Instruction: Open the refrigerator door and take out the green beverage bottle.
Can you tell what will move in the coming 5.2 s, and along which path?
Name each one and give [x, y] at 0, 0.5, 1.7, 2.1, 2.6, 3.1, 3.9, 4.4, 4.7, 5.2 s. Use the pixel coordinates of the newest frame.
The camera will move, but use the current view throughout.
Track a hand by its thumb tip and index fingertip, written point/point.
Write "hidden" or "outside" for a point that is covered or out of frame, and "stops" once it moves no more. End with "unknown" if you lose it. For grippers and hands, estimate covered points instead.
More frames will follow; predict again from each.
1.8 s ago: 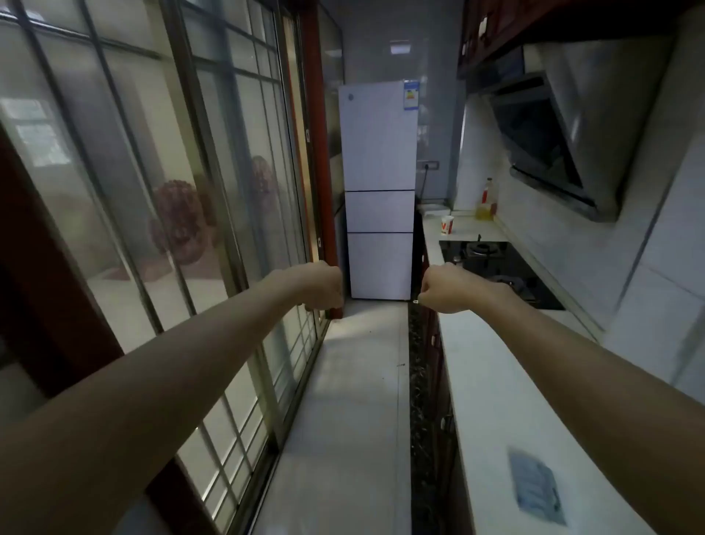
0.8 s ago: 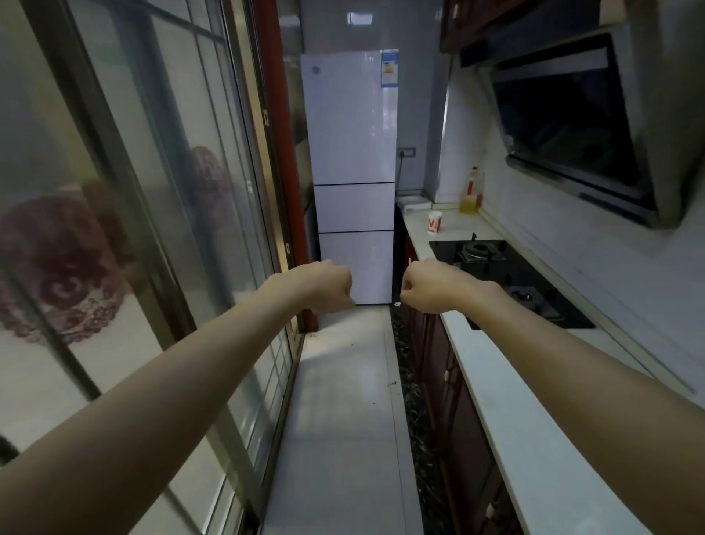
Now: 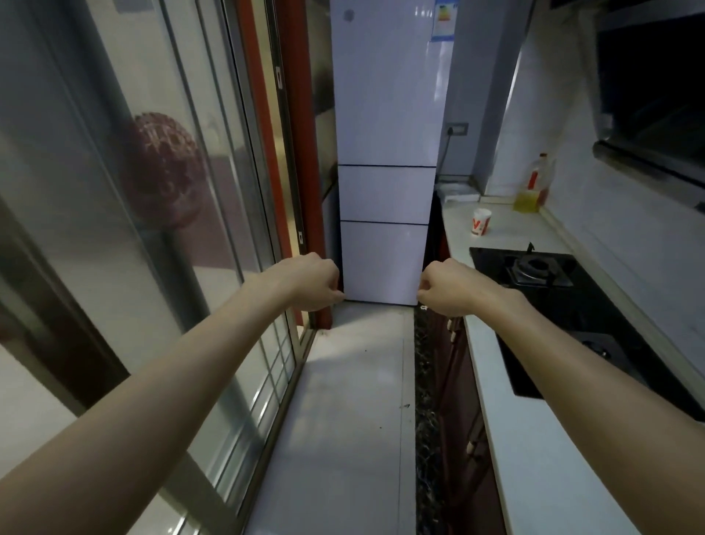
white upper refrigerator door: [390, 79] [390, 79] [390, 79] [390, 79] [390, 79] [390, 79] [390, 79] [390, 79] [359, 81] [365, 85]
left hand: [346, 292]/[329, 295] [337, 234]/[323, 239] [378, 188]/[368, 193] [359, 178]/[350, 183] [355, 169]/[348, 173] [366, 159]/[359, 164] [346, 155]/[341, 158] [346, 154]/[340, 156] [343, 151]/[342, 151] [341, 149]/[342, 153]
right hand: [425, 291]/[439, 300] [390, 230]/[395, 239] [406, 189]/[409, 194] [388, 175]/[392, 180] [380, 164]/[383, 168] [386, 157]/[391, 155] [360, 144]/[362, 146] [337, 124]/[337, 126] [338, 127]/[338, 124] unknown

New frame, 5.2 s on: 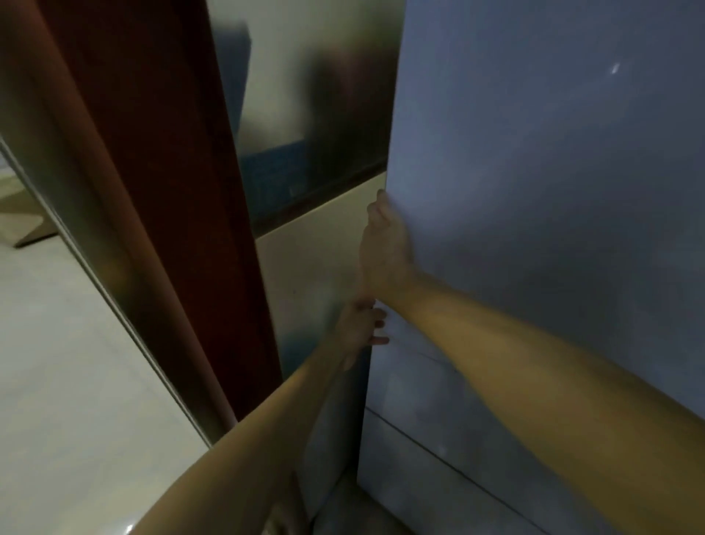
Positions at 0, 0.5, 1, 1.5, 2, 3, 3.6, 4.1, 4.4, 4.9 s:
white upper refrigerator door: [545, 199] [530, 222] [586, 291] [642, 355] outside hidden hidden hidden hidden hidden
left hand: [380, 306]/[386, 310] [343, 337]/[357, 335] [325, 407]/[324, 420] [307, 500]/[320, 511] outside outside outside unknown

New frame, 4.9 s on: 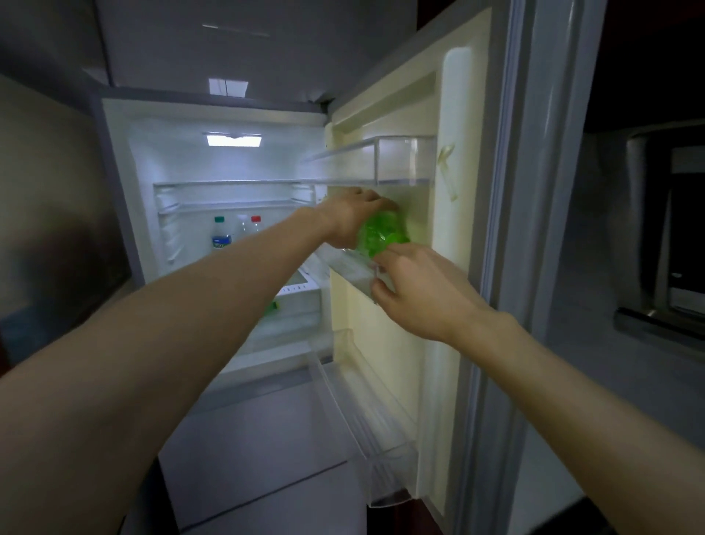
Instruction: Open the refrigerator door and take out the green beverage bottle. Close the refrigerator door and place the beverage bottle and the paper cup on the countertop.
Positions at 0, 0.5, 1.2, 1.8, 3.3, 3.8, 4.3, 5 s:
white upper refrigerator door: [435, 248] [442, 244] [434, 247] [431, 243] [420, 253] [419, 261] [413, 278] [326, 289]
green beverage bottle: [377, 232] [381, 233] [367, 225] [370, 233] [352, 224] [344, 218] [218, 282] [187, 424]
green bottle cap: [395, 243] [400, 239] [379, 224] [382, 245] [334, 223] [294, 216] [165, 198] [170, 335]
left hand: [359, 245]/[392, 203] [362, 251]/[391, 206] [352, 248]/[376, 197] [354, 237]/[391, 215] [356, 240]/[356, 208] [325, 232]/[320, 195] [206, 212]/[206, 213] [202, 342]/[202, 340]
right hand: [375, 272]/[385, 281] [375, 273]/[390, 286] [371, 272]/[385, 285] [370, 271]/[385, 282] [358, 270]/[372, 281] [356, 271]/[367, 280] [335, 269]/[351, 284] [217, 337]/[219, 305]

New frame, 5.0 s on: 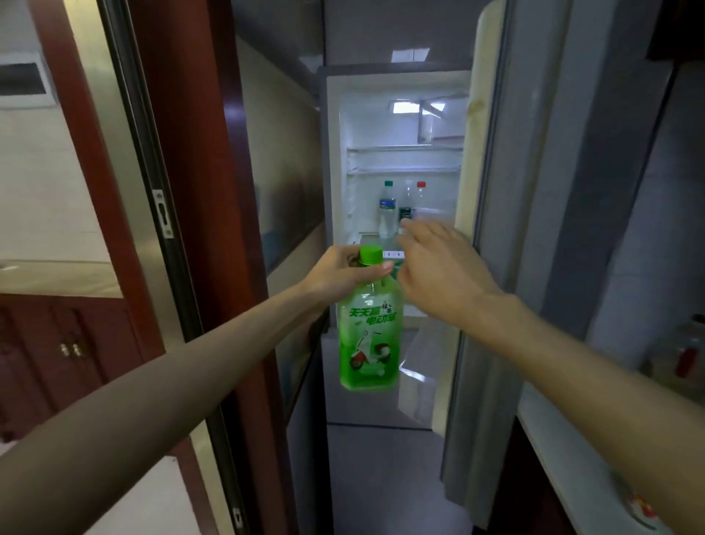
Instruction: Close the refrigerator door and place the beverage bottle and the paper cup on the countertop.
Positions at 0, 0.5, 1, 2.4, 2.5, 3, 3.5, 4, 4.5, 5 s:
white upper refrigerator door: [501, 243] [472, 237] [441, 238] [418, 223] [415, 227] [454, 262] stops
green beverage bottle: [369, 325] [353, 360] [305, 372] [349, 326] [351, 325] [370, 328] [429, 349] [529, 391] [587, 411] [589, 411]
green bottle cap: [371, 255] [345, 291] [300, 312] [342, 293] [344, 293] [367, 296] [434, 317] [545, 355] [607, 381] [611, 392]
left hand: [389, 267]/[387, 267] [368, 299]/[362, 305] [325, 320]/[311, 327] [356, 296]/[351, 299] [360, 295]/[353, 298] [379, 301]/[376, 300] [444, 328]/[443, 324] [556, 369]/[555, 367] [619, 397]/[616, 392] [619, 407]/[621, 402]
right hand: [403, 263]/[405, 241] [409, 327]/[407, 317] [355, 324]/[349, 312] [385, 277]/[366, 263] [383, 276]/[364, 262] [395, 280]/[386, 272] [484, 336]/[482, 333] [625, 407]/[624, 401] [698, 476]/[701, 469] [630, 472]/[701, 476]

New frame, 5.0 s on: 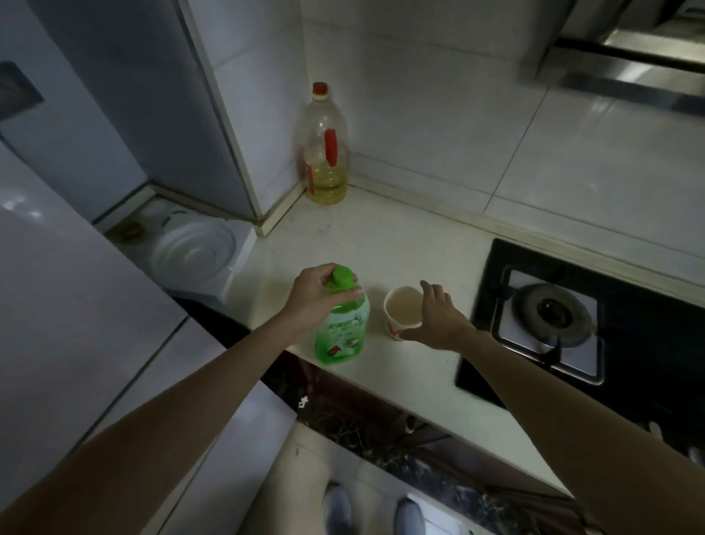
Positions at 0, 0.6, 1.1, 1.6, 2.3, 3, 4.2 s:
green beverage bottle: [342, 323] [335, 309] [410, 300] [625, 409] outside outside outside
white paper cup with red print: [403, 312] [399, 311] [497, 317] outside outside outside outside
green bottle cap: [342, 277] [339, 266] [426, 254] [675, 356] outside outside outside
left hand: [360, 291]/[355, 280] [355, 282]/[351, 270] [441, 278]/[438, 263] [691, 396]/[690, 375] outside outside outside
right hand: [396, 335]/[423, 281] [386, 323]/[413, 283] [484, 328]/[529, 291] outside outside outside outside

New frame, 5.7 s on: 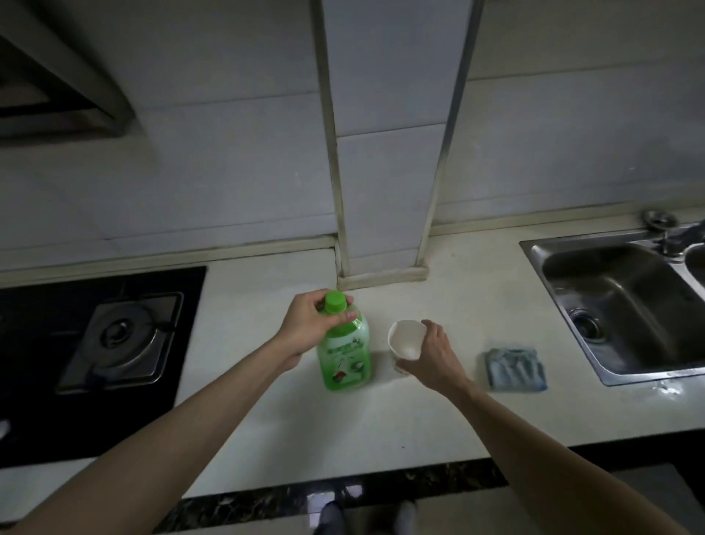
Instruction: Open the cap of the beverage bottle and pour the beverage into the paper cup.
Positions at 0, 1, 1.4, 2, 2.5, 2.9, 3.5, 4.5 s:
green beverage bottle: [344, 347] [325, 341] [286, 354] [305, 334] [341, 307] [351, 301] [358, 305] [335, 325]
green bottle cap: [335, 300] [314, 283] [280, 293] [324, 265] hidden hidden hidden [386, 244]
left hand: [355, 313]/[350, 300] [319, 305]/[329, 298] [301, 322]/[301, 294] [331, 359]/[311, 324] [361, 325]/[331, 272] [365, 322]/[353, 266] [386, 322]/[358, 273] [345, 344]/[342, 293]
right hand: [396, 363]/[422, 324] [296, 281]/[343, 291] [263, 288]/[308, 302] [305, 248]/[342, 271] [370, 205]/[401, 238] [390, 206]/[426, 234] [397, 209]/[428, 226] [378, 222]/[384, 247]

